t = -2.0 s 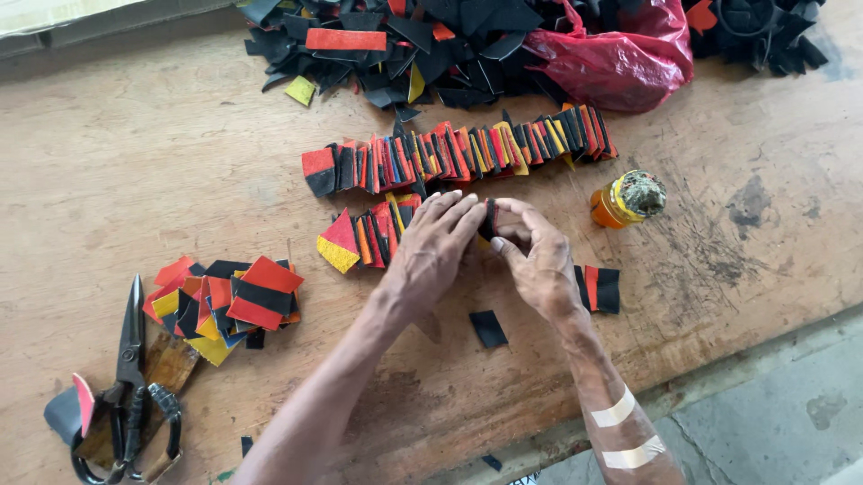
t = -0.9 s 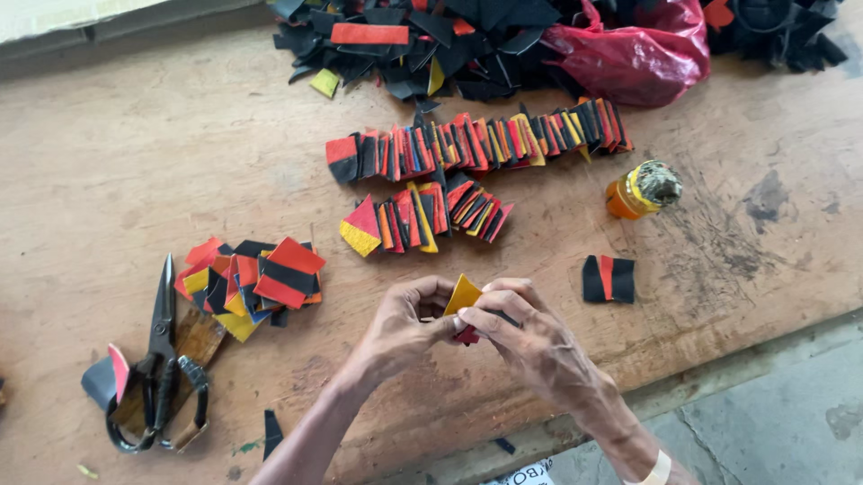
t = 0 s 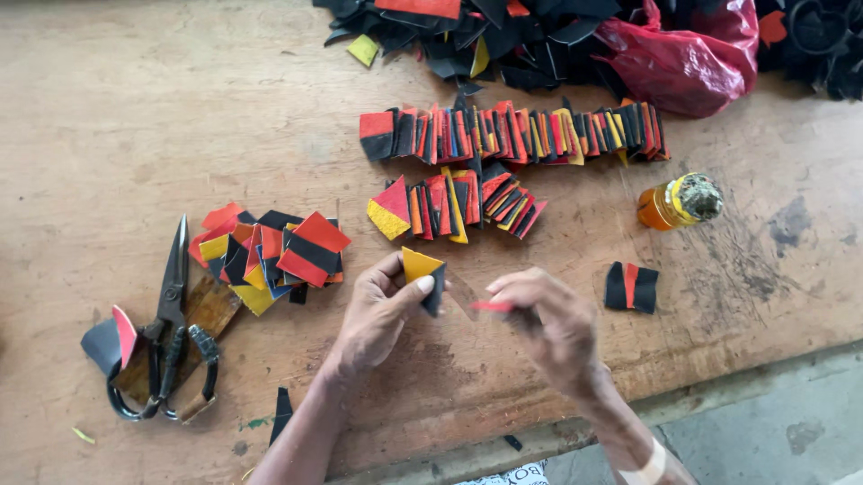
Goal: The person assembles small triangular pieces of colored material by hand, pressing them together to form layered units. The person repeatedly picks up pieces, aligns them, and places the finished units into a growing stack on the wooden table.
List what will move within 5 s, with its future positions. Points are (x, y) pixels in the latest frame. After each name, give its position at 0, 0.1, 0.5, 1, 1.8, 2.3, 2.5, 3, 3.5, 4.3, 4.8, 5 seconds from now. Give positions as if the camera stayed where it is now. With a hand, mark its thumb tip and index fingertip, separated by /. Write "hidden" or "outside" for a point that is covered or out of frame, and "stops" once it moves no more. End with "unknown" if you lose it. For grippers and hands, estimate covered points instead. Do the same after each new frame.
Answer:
yellow and black leather piece: (425, 276) (432, 281) (435, 286) (432, 282) (427, 280) (429, 275) (432, 270) (441, 264) (443, 271) (442, 301) (445, 305) (444, 312)
red leather triangle: (494, 307) (506, 285) (475, 283) (469, 278) (462, 276) (465, 271) (467, 269) (476, 264) (479, 273) (476, 298) (478, 300) (478, 309)
left hand: (435, 280)/(441, 267) (438, 283)/(441, 266) (427, 272)/(449, 265) (419, 269)/(443, 264) (436, 285)/(440, 263) (450, 305)/(440, 253) (449, 303)/(441, 253) (453, 299)/(446, 254) (458, 299)/(457, 269) (451, 295)/(450, 273) (453, 296)/(452, 281) (454, 301)/(453, 290)
right hand: (489, 302)/(495, 289) (504, 292)/(510, 275) (479, 291)/(480, 269) (472, 288)/(475, 265) (465, 287)/(468, 264) (462, 298)/(469, 264) (462, 295)/(471, 258) (467, 297)/(478, 252) (474, 299)/(478, 263) (473, 292)/(471, 270) (473, 300)/(467, 284) (469, 302)/(466, 295)

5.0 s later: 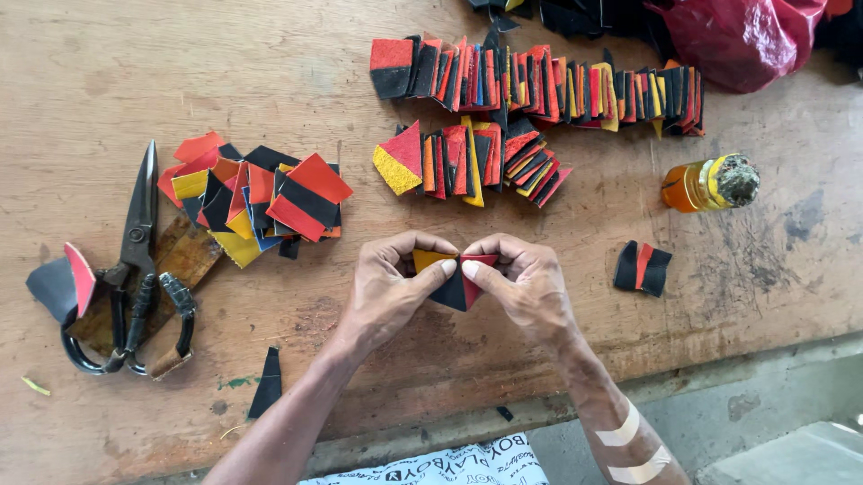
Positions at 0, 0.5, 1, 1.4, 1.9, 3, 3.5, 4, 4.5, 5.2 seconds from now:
yellow and black leather piece: (441, 276) (434, 248) (435, 250) (446, 259) (458, 279) (458, 282) (459, 281) (454, 281) (467, 256) (465, 268)
red leather triangle: (475, 275) (471, 249) (472, 246) (474, 260) hidden (486, 270) (483, 256) (480, 242) (477, 228) (488, 242)
small black rubber square: hidden hidden hidden (533, 287) (482, 265) (490, 308) (483, 255) (469, 255) (471, 302) (478, 282)
left hand: (452, 266)/(452, 254) (449, 272)/(431, 213) (459, 272)/(443, 218) (439, 272)/(438, 222) (440, 280)/(451, 259) (441, 284)/(449, 257) (422, 282)/(445, 262) (425, 279)/(446, 260) (439, 265)/(441, 250) (444, 282)/(446, 273)
right hand: (467, 267)/(464, 259) (473, 272)/(467, 257) (464, 272)/(470, 256) (524, 289)/(545, 283) (475, 265)/(490, 262) (485, 298)/(498, 293) (477, 259)/(489, 255) (459, 274)/(472, 268) (466, 301)/(480, 291) (471, 268)/(482, 264)

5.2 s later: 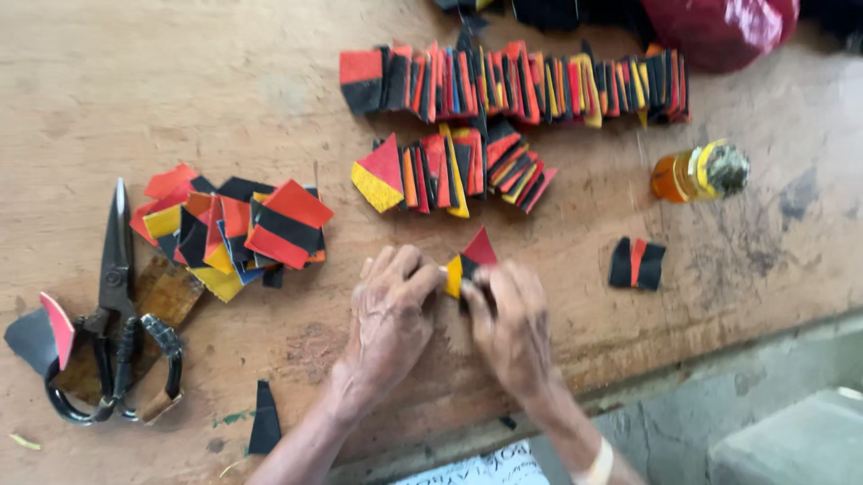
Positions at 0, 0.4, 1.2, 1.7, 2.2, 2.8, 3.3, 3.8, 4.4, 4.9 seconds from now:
yellow and black leather piece: (458, 276) (463, 277) (456, 301) (460, 305) (462, 298) (460, 302) (456, 296) (466, 295) (298, 223) (298, 223)
red leather triangle: (480, 248) (478, 249) hidden hidden (485, 260) hidden hidden (482, 267) (325, 195) (325, 195)
small black rubber square: (473, 288) (530, 273) (463, 268) (473, 278) (478, 289) (469, 270) (463, 258) (507, 250) (515, 286) (515, 286)
left hand: (438, 292)/(440, 283) (444, 288)/(435, 266) (441, 300)/(440, 292) (448, 309)/(450, 288) (450, 312)/(452, 290) (444, 311)/(447, 295) (444, 298)/(440, 292) (442, 298)/(439, 286) (462, 229)/(465, 179) (481, 179)/(511, 149)
right hand: (465, 275)/(476, 270) (520, 270)/(529, 265) (462, 275)/(473, 274) (472, 286)/(484, 284) (474, 293)/(484, 288) (463, 271)/(475, 267) (460, 264)/(471, 261) (499, 242)/(509, 237) (514, 195)/(531, 184) (517, 193)/(523, 174)

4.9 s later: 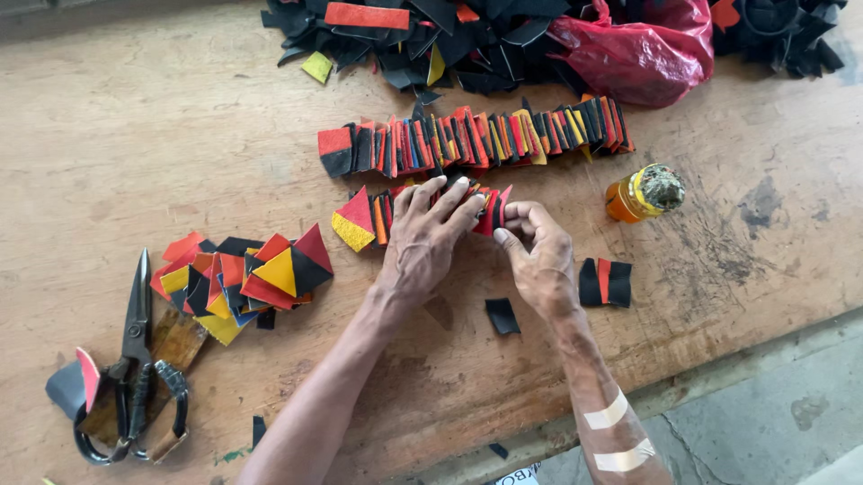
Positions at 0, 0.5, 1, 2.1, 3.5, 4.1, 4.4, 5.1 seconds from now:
yellow and black leather strip: hidden (492, 221) (569, 222) (410, 274) (413, 282) stops
red leather triangle: hidden (503, 211) (588, 213) (515, 301) (455, 274) (457, 280) stops
left hand: (460, 220)/(482, 190) (467, 240)/(481, 195) (486, 247)/(492, 205) (408, 266)/(403, 256) (436, 300)/(422, 254) (441, 302)/(425, 247) (437, 305)/(425, 252) (440, 301)/(423, 254)
right hand: (497, 229)/(501, 212) (494, 242)/(497, 224) (588, 240)/(596, 229) (516, 317)/(522, 300) (455, 291)/(458, 263) (460, 298)/(462, 267) (459, 299)/(457, 270) (459, 297)/(455, 278)

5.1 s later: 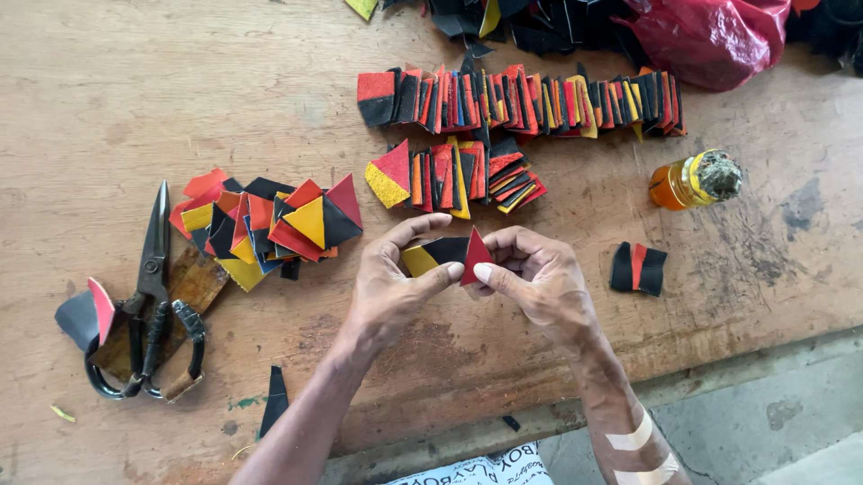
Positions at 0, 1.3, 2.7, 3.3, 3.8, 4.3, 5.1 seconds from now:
small black rubber square: (530, 295) (530, 295) (530, 295) (530, 295) (546, 301) (486, 279) (487, 274)
yellow and black leather strip: (434, 256) (437, 272) (444, 297) (450, 284) (464, 296) stops
red leather triangle: (476, 255) (477, 263) (474, 281) (479, 258) (493, 282) (481, 265) (490, 276)
left hand: (461, 271)/(446, 222) (463, 278)/(454, 227) (463, 263)/(461, 229) (414, 213)/(456, 223) (471, 303)/(469, 255) (468, 331)/(465, 303) (471, 337)/(471, 303)
right hand: (481, 269)/(478, 249) (486, 265)/(483, 254) (475, 272)/(473, 268) (542, 230)/(506, 231) (530, 306)/(545, 296) (481, 287)/(496, 285) (487, 282)/(497, 280)

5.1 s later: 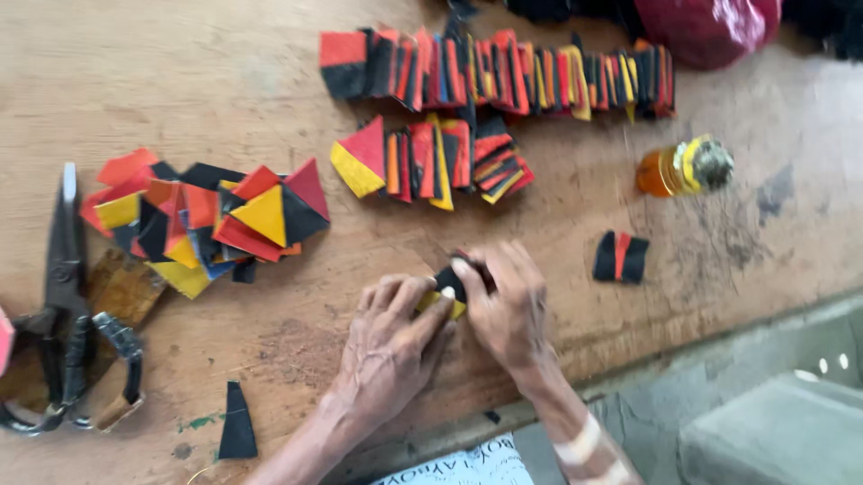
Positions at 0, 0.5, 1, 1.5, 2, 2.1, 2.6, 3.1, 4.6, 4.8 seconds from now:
small black rubber square: (468, 267) (541, 230) (491, 233) (533, 263) stops
yellow and black leather strip: (445, 290) (446, 290) (448, 296) (456, 301) (462, 314) (408, 309) (340, 257) (276, 208) stops
red leather triangle: (471, 267) (476, 275) (453, 261) (434, 273) (450, 285) (419, 277) (349, 221) (284, 169) stops
red and black leather piece: hidden hidden hidden hidden hidden hidden hidden (494, 157) (452, 286) (455, 288)
short row of colored leather pieces: (431, 162) (431, 162) (431, 162) (431, 162) (431, 162) (431, 162) (431, 162) (433, 158) (409, 186) (409, 186)
left hand: (450, 330)/(450, 294) (445, 330)/(447, 292) (449, 328)/(444, 286) (402, 288)/(408, 266) (448, 292)/(451, 263) (416, 259)/(430, 246) (307, 223)/(280, 136) (425, 211)/(427, 132) (438, 268)/(458, 247) (449, 293)/(450, 264)
right hand: (466, 270)/(477, 269) (519, 227)/(527, 225) (479, 226)/(493, 226) (511, 256)/(529, 251) (517, 254)/(531, 246) (517, 254)/(531, 245) (514, 217)/(529, 204) (488, 171)/(505, 152) (474, 296)/(457, 273) (476, 306)/(473, 299)

